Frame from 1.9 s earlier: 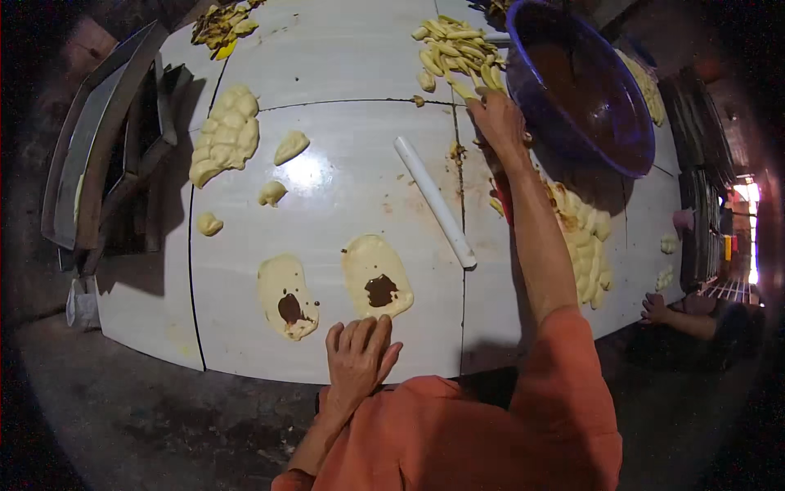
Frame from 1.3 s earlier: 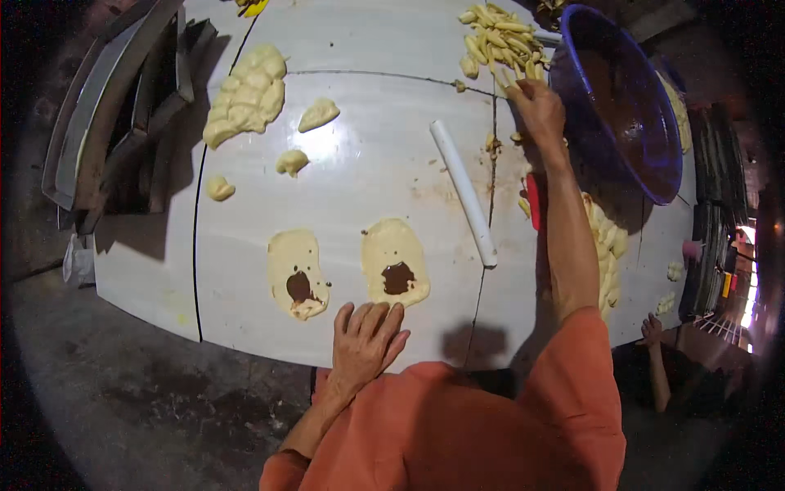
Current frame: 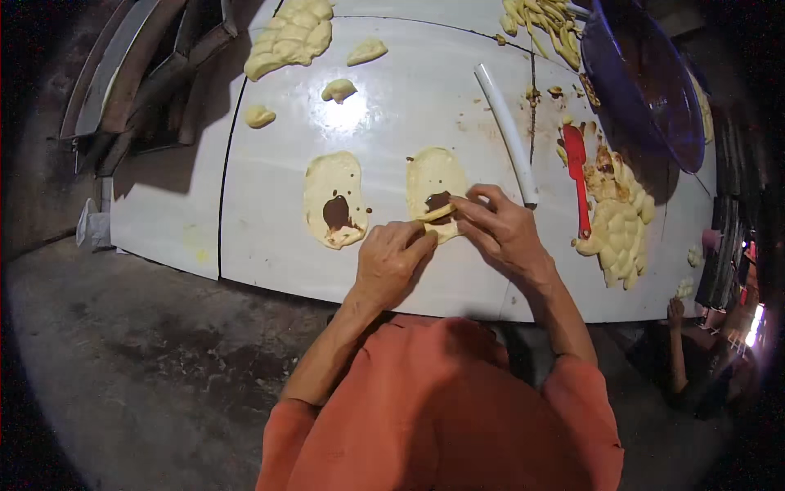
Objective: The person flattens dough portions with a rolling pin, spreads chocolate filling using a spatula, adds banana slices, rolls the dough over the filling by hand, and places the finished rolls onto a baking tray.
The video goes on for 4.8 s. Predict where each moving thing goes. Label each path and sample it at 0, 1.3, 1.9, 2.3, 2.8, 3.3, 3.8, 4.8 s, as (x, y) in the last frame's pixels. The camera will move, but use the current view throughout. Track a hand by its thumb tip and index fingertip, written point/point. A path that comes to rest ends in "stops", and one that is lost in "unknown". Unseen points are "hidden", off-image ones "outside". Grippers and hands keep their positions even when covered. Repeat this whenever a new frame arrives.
chocolate-filled dough sheet: (437, 196) (436, 184) (435, 175) (435, 174) (430, 160) (434, 151) (452, 191) (446, 188)
left hand: (429, 248)/(433, 234) (417, 202)/(411, 198) (409, 199)/(410, 184) (406, 194)/(408, 177) (408, 173)/(410, 156) (422, 162)/(421, 141) (423, 213)/(425, 178) (315, 254)/(312, 242)
right hand: (464, 223)/(455, 206) (461, 203)/(467, 192) (461, 188)/(466, 181) (462, 187)/(463, 170) (456, 169)/(453, 145) (451, 166)/(449, 139) (481, 171)/(480, 158) (554, 64)/(559, 60)

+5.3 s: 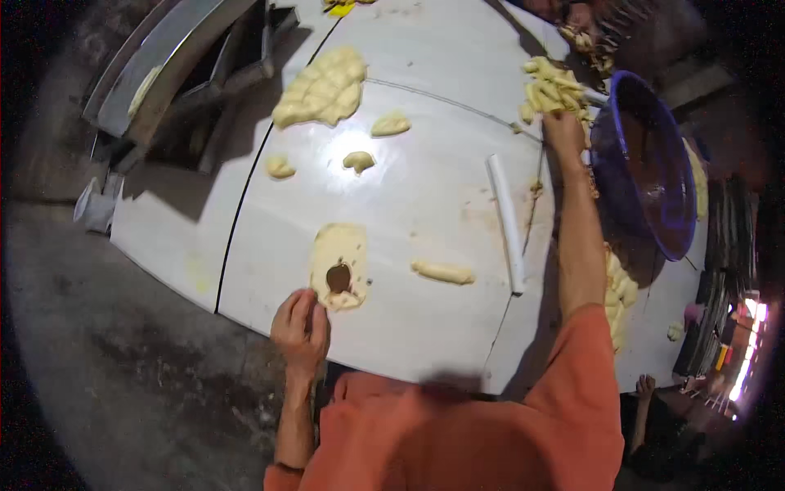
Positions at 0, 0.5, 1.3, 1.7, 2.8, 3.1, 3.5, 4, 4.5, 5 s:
chocolate-filled dough sheet: (340, 265) (340, 265) (335, 264) (335, 261) (339, 247) (336, 245) (337, 243) (332, 240) (340, 230) (340, 223)
banana slice: (554, 112) (380, 261) (349, 282) (351, 281) hidden hidden hidden hidden hidden hidden
left hand: (316, 303)/(309, 288) (331, 308)/(330, 292) (334, 306)/(337, 295) (329, 290)/(328, 280) (329, 269)/(334, 252) (322, 260)/(328, 242) (323, 259)/(330, 241) (337, 260)/(341, 215) (330, 244)/(336, 224) (331, 222)/(334, 200)
right hand: (542, 108)/(552, 115) (391, 271)/(393, 258) (357, 300)/(362, 288) (368, 300)/(373, 291) (368, 275)/(371, 261) (367, 271)/(371, 254) (374, 264)/(373, 241) (358, 264)/(365, 232) (374, 249)/(372, 225) (374, 233)/(374, 210)

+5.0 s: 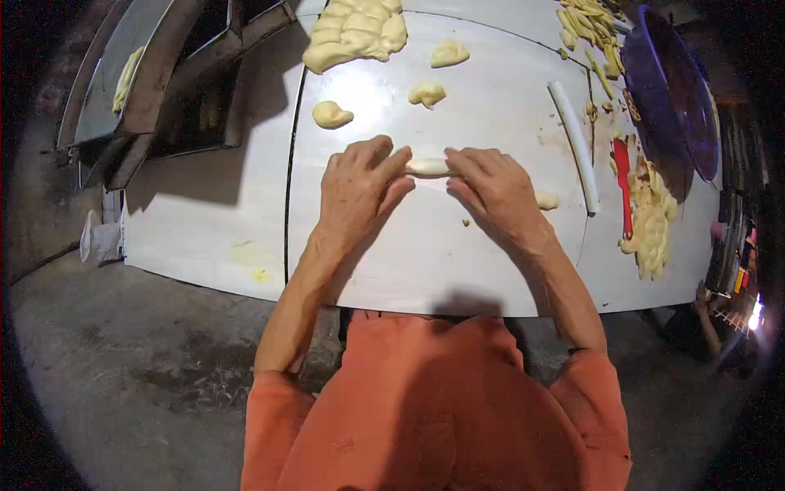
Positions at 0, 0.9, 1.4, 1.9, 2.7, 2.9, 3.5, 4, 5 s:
chocolate-filled dough sheet: (546, 200) (540, 199) (527, 204) (116, 114) (120, 76) (127, 80) hidden hidden (109, 89)
chocolate-filled dough sheet: (428, 167) (531, 185) (523, 185) (148, 80) (129, 71) (133, 74) hidden hidden (103, 89)
left hand: (404, 168)/(403, 143) (516, 205)/(520, 174) (496, 205)/(492, 187) (137, 131)/(122, 107) (118, 92)/(120, 91) (121, 96)/(121, 96) (78, 176)/(69, 166) (166, 256)/(156, 240) (197, 275)/(186, 254)
right hand: (454, 172)/(452, 148) (549, 206)/(550, 180) (541, 202)/(539, 179) (204, 42)/(166, 39) (144, 45)/(134, 53) (151, 43)/(145, 51) (147, 120)/(125, 104) (303, 316)/(286, 270) (526, 235)/(568, 225)

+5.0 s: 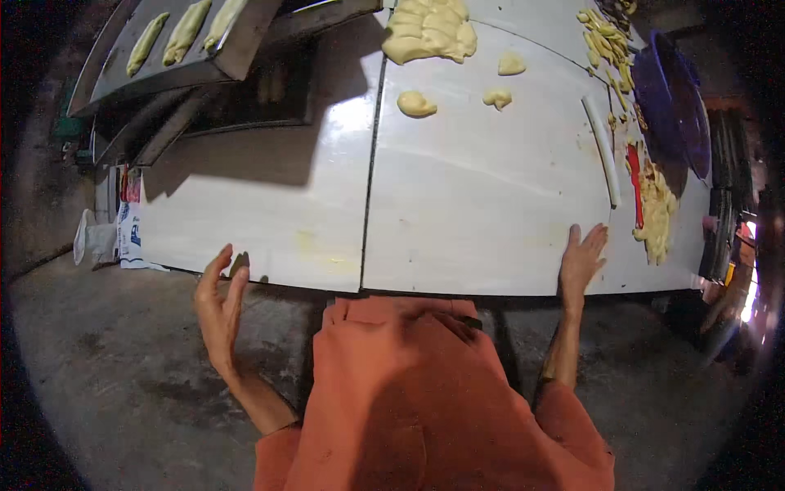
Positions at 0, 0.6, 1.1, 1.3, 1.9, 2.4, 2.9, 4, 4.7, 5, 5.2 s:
white rolling pin: (604, 150) (604, 150) (604, 150) (604, 150) (604, 150) (604, 150) (604, 150) (604, 150) (511, 225) (510, 184) (502, 160)
plain dough portion: hidden hidden (469, 52) (479, 41) (481, 44) (500, 74) (529, 186) (496, 218) (492, 223) (509, 211) (506, 203)
left hand: (248, 264)/(232, 242) (228, 265)/(218, 245) (318, 223)/(311, 195) (368, 176)/(363, 147) (452, 64)/(447, 44) (459, 66)/(462, 61) (505, 174)/(494, 147) (489, 265)/(491, 219) (481, 240)/(474, 196) (484, 150)/(473, 111) (487, 117)/(479, 74)
right hand: (561, 227)/(593, 219) (505, 125)/(521, 107) (468, 45)/(483, 35) (479, 55)/(476, 44) (475, 56)/(473, 48) (492, 83)/(487, 86) (522, 185)/(521, 174) (539, 221)/(548, 189) (509, 235)/(515, 201) (515, 152)/(530, 121) (515, 147)/(530, 102)

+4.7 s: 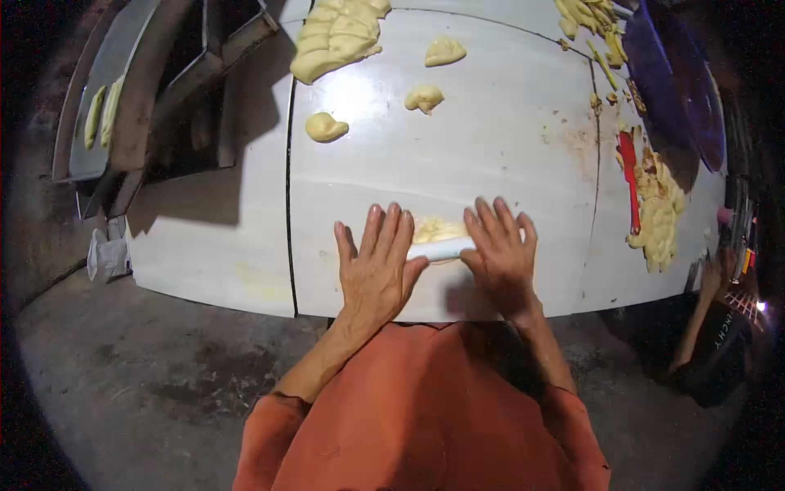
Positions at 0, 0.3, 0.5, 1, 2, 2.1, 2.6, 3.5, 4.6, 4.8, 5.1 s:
white rolling pin: (442, 249) (442, 200) (431, 170) (445, 229) (447, 174) (446, 171) (489, 149) (503, 132) (565, 79) stops
plain dough portion: (439, 237) (443, 230) (441, 220) (440, 221) (443, 234) stops
small dough lump: (424, 98) (424, 98) (424, 98) (424, 98) (424, 98) (424, 98) (424, 98) (421, 96) (418, 113) (437, 114) (436, 136)
left hand: (423, 259)/(409, 212) (414, 159)/(396, 114) (417, 117)/(397, 68) (436, 217)/(416, 162) (413, 123)/(389, 81) (411, 120)/(387, 78) (431, 220)/(434, 174) (432, 138)/(417, 104) (391, 102)/(400, 94) (410, 130)/(374, 92) (423, 146)/(410, 123)
right hand: (462, 248)/(465, 211) (461, 152)/(479, 112) (453, 150)/(468, 91) (463, 232)/(466, 187) (477, 116)/(491, 84) (474, 126)/(485, 90) (500, 180)/(513, 149) (535, 128)/(533, 119) (428, 97)/(413, 100) (443, 98)/(422, 103) (444, 117)/(426, 116)

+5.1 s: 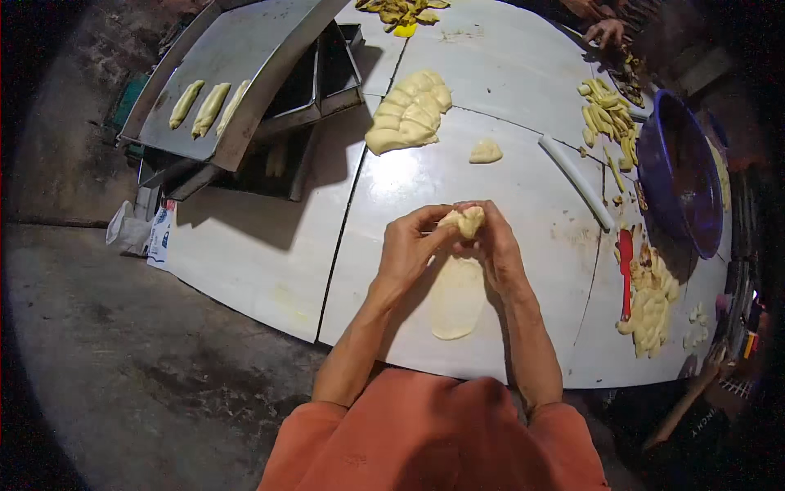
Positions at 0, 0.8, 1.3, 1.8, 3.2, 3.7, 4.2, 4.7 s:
white rolling pin: (578, 182) (578, 182) (578, 182) (578, 182) (578, 182) (576, 173) (527, 303) (538, 315)
small dough lump: (466, 222) (465, 246) (535, 291) (549, 326) (528, 309) (528, 313) (526, 318) (537, 302)
wedge-shaped dough lump: (486, 151) (486, 151) (488, 151) (439, 158) (403, 192) stops
left hand: (455, 228)/(448, 208) (450, 234)/(453, 234) (480, 157)/(473, 145) (437, 165)/(439, 150) (512, 358)/(520, 316) (520, 365)/(531, 326) (513, 327)/(511, 287) (518, 325)/(518, 294)
right hand: (475, 208)/(462, 205) (463, 240)/(458, 240) (529, 292)/(520, 284) (533, 319)/(535, 308) (533, 329)/(543, 293) (582, 193)/(590, 171) (539, 320)/(547, 292) (550, 323)/(558, 306)

